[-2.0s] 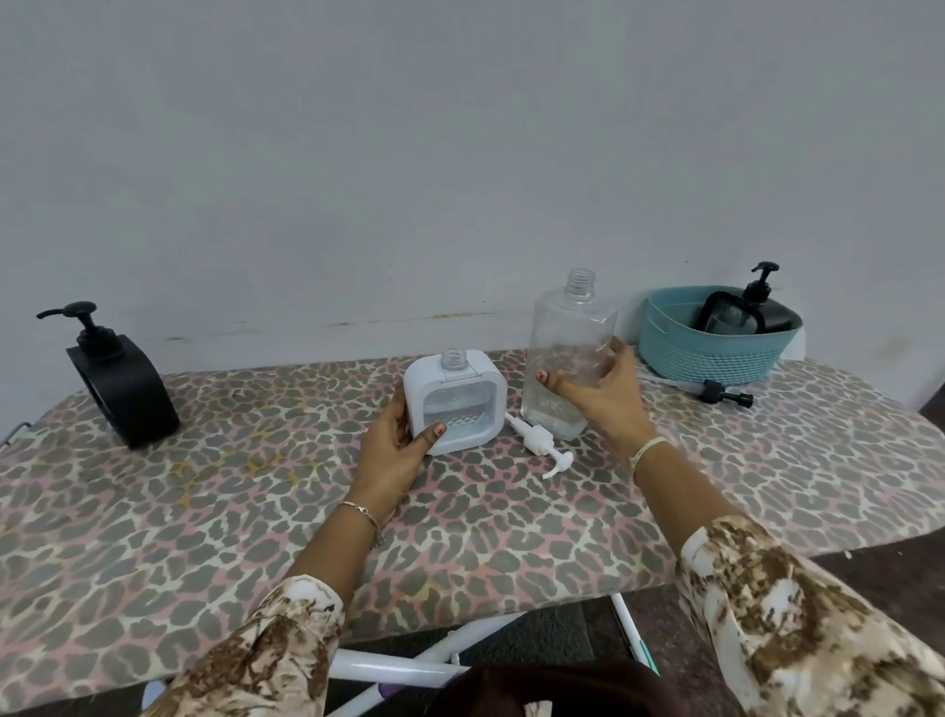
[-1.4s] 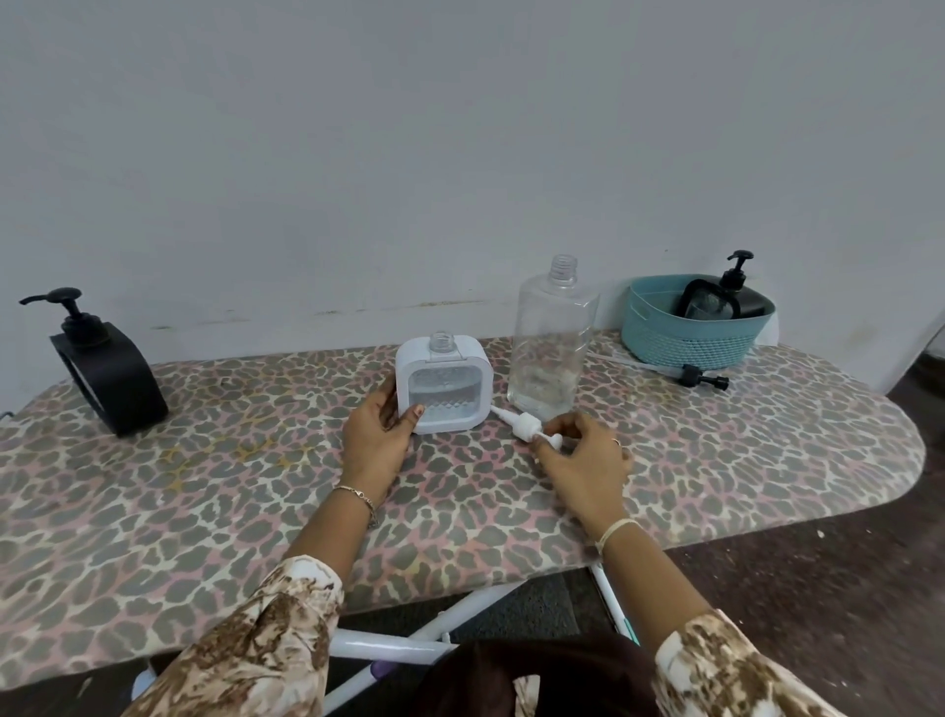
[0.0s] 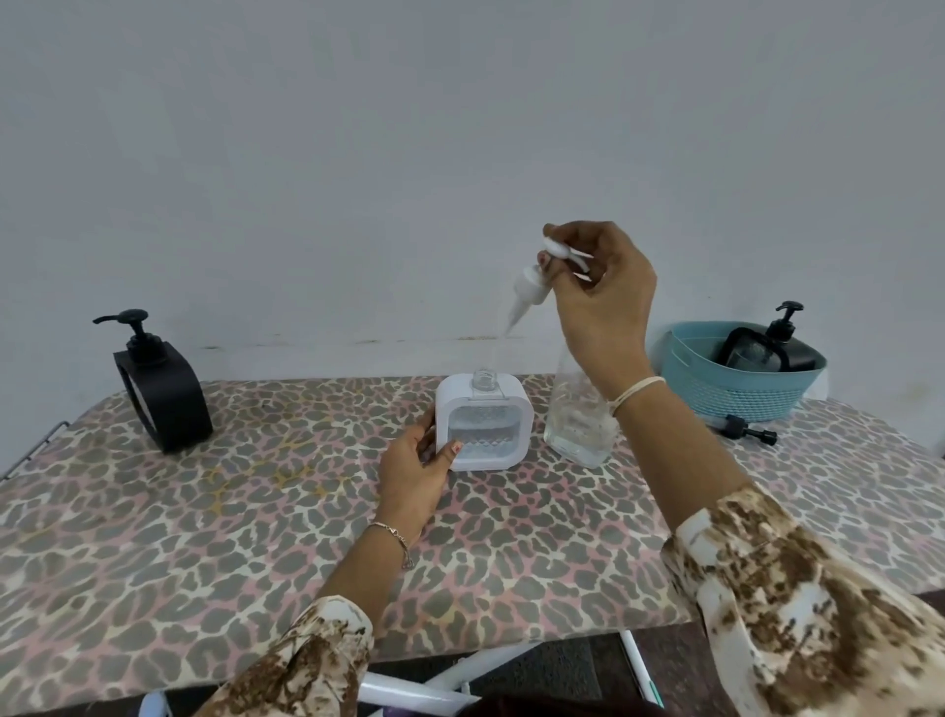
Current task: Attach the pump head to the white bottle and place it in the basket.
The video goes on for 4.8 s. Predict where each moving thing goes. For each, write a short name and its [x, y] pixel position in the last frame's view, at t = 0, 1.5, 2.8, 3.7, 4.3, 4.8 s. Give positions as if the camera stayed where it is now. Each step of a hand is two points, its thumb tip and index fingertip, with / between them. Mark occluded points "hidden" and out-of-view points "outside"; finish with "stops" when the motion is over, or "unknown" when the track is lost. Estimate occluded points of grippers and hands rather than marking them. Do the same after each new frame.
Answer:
white pump head: [534, 282] [487, 362] [487, 364] stops
left hand: [459, 443]/[439, 409] [462, 425]/[438, 401] [460, 427]/[438, 401] [460, 426]/[436, 399] [480, 436]/[448, 414] [483, 444]/[444, 433]
right hand: [554, 255]/[558, 234] [476, 368]/[482, 357] [470, 366]/[487, 355] [481, 367]/[485, 350] [483, 372]/[480, 362] [477, 370]/[484, 359]

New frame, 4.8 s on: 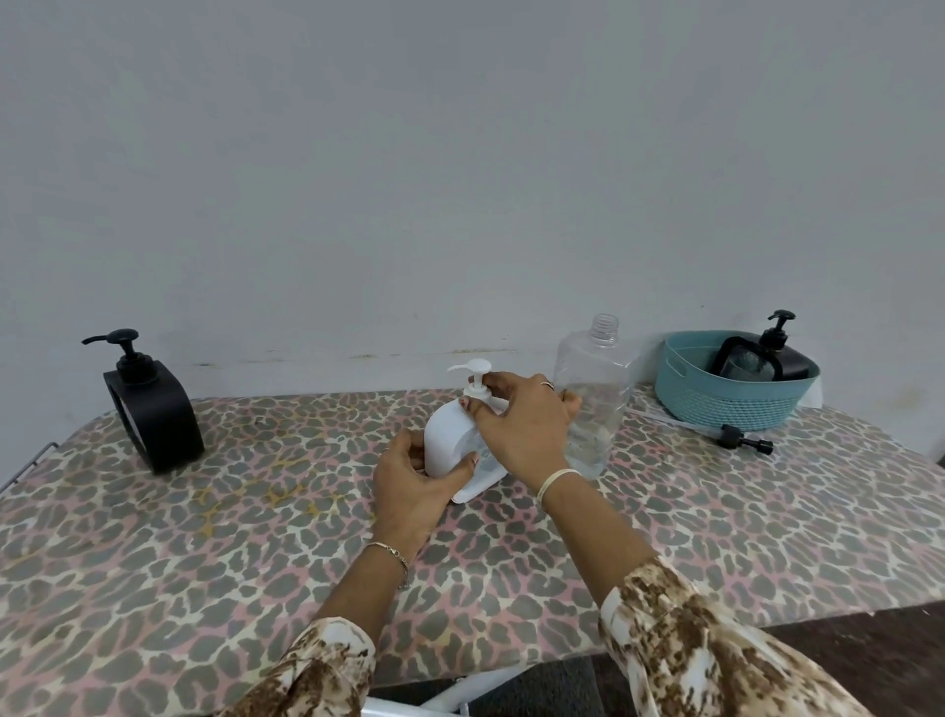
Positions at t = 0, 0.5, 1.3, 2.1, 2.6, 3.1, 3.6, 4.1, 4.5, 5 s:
white square dispenser bottle: [465, 449] [469, 443] [556, 470] [752, 323] [732, 352] [722, 370] [731, 372] stops
white pump head: [477, 384] [476, 395] [583, 416] [780, 263] [752, 310] [740, 340] [753, 337] stops
left hand: [477, 460]/[438, 449] [495, 480]/[451, 443] [612, 534]/[535, 457] [764, 403]/[718, 345] [732, 395]/[704, 354] [723, 393]/[696, 348] [731, 406]/[695, 354] [708, 414]/[700, 373] [587, 474]/[583, 437] [293, 439]/[241, 408]
right hand: [471, 385]/[477, 373] [449, 417]/[493, 383] [559, 477]/[575, 453] [753, 307]/[778, 287] [734, 339]/[758, 326] [724, 367]/[751, 349] [755, 359]/[758, 362] [720, 412]/[733, 390] [587, 478]/[586, 462] [426, 477]/[436, 457]

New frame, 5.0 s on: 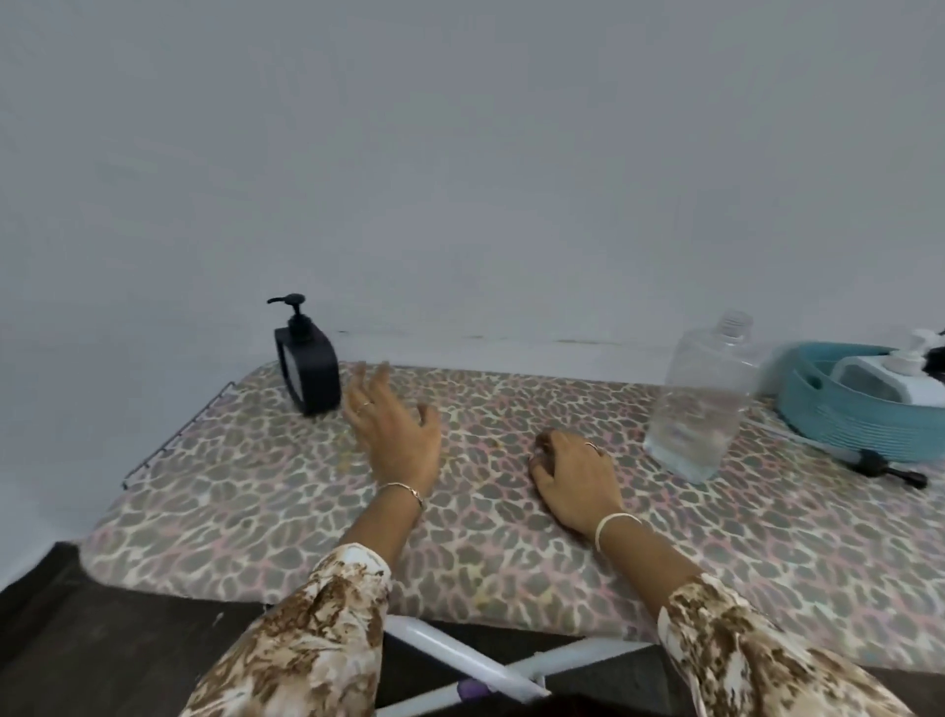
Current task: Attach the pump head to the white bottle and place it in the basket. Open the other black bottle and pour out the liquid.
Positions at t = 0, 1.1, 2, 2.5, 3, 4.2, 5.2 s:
black square dispenser bottle: [309, 368] [400, 368] [549, 423] stops
black pump head: [298, 318] [394, 323] [567, 371] [569, 368] [565, 365] stops
left hand: [421, 401]/[382, 368] [424, 391]/[407, 379] [584, 449]/[546, 398] [570, 455]/[545, 405] [556, 452]/[541, 405] [564, 446]/[535, 403] [563, 447]/[539, 407]
right hand: [533, 453]/[542, 437] [527, 437]/[534, 418] [545, 377]/[562, 369] [540, 373]/[560, 372] [551, 386]/[548, 369] [552, 388]/[570, 351] [543, 379]/[553, 345]

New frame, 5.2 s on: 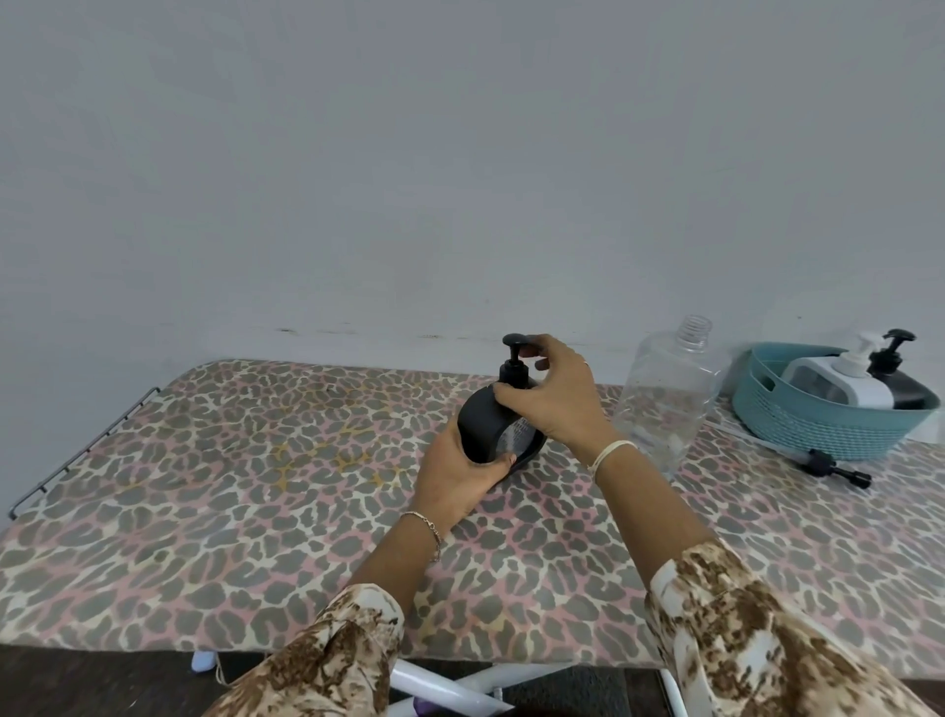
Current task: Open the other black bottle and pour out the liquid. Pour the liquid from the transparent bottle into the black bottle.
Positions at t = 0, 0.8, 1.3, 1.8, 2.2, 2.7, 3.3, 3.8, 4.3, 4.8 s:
large transparent bottle: [666, 398] [666, 398] [666, 398] [666, 398] [674, 408] [646, 347] [610, 395] [610, 387] [613, 380] [614, 375]
black pump head: [514, 367] [651, 326] [627, 472] [621, 484] stops
left hand: [516, 456]/[492, 414] [517, 455]/[474, 406] [513, 453]/[478, 409] [516, 453]/[487, 413] [512, 450]/[480, 412] [520, 451]/[478, 411] [517, 452]/[482, 421] stops
right hand: [495, 386]/[506, 348] [636, 344]/[685, 308] [613, 490]/[634, 462] [625, 471]/[653, 475] [635, 409]/[711, 390] [619, 382]/[655, 346] [626, 415]/[606, 352] [632, 408]/[601, 351] [636, 405]/[603, 351] [639, 393]/[605, 347]

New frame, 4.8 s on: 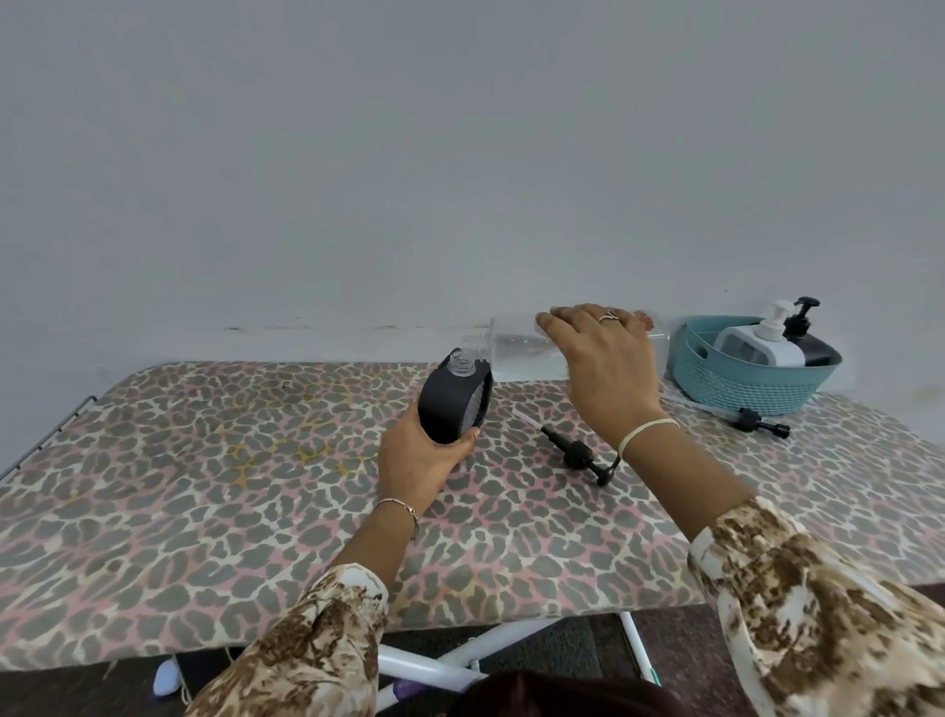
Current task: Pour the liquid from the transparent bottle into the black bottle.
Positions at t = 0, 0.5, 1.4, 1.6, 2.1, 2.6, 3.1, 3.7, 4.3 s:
right hand: [587, 364]/[554, 323] [587, 355]/[553, 320] [585, 356]/[554, 323] [586, 355]/[555, 321] [586, 358]/[554, 321] [586, 357]/[555, 322] [585, 353]/[553, 320] [585, 349]/[554, 318] [586, 344]/[553, 317]

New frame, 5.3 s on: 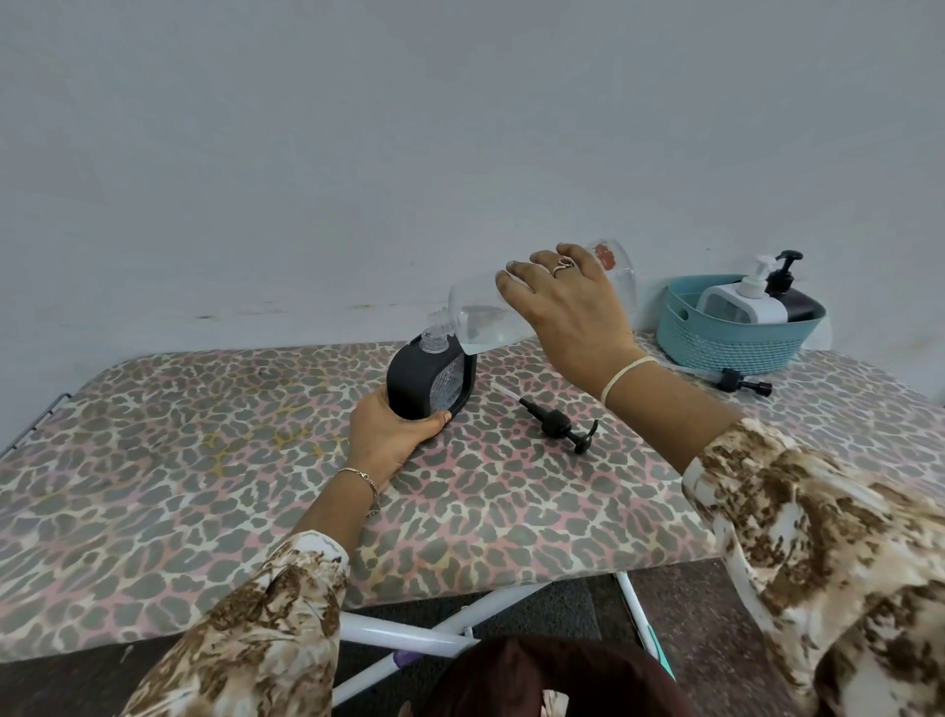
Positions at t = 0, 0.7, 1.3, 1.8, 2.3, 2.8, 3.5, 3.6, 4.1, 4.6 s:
large transparent bottle: [530, 300] [530, 297] [530, 295] [528, 291] [526, 286] [522, 277] [515, 267] [514, 267] [511, 257] [501, 249]
right hand: [552, 306]/[519, 282] [553, 304]/[517, 279] [550, 298]/[515, 278] [549, 290]/[513, 276] [543, 282]/[509, 273] [538, 274]/[505, 268] [523, 256]/[498, 259] [522, 256]/[497, 260] [514, 245]/[491, 255] [501, 230]/[483, 245]

